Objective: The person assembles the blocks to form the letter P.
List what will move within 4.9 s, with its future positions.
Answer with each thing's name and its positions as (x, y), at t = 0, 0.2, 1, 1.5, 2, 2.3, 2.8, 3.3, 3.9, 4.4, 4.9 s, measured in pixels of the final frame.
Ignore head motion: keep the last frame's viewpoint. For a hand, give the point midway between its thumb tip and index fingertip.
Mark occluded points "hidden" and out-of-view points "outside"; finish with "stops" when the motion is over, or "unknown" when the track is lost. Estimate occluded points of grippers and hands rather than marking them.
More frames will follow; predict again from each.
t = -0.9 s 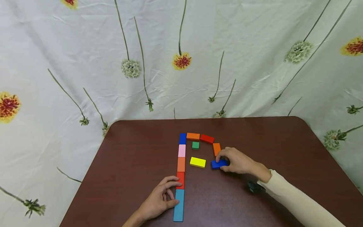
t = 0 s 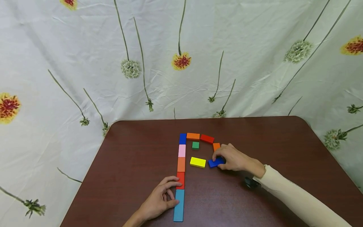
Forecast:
right hand: (208, 165) (208, 165) (208, 164) (208, 164) (206, 163) (201, 163) (191, 164) stops

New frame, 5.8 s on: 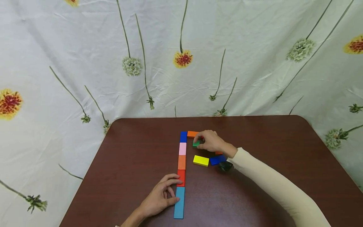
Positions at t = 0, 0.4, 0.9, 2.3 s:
small green cube: (196, 144) (196, 144) (195, 145) (190, 158)
right hand: (188, 145) (188, 145) (189, 146) (184, 159)

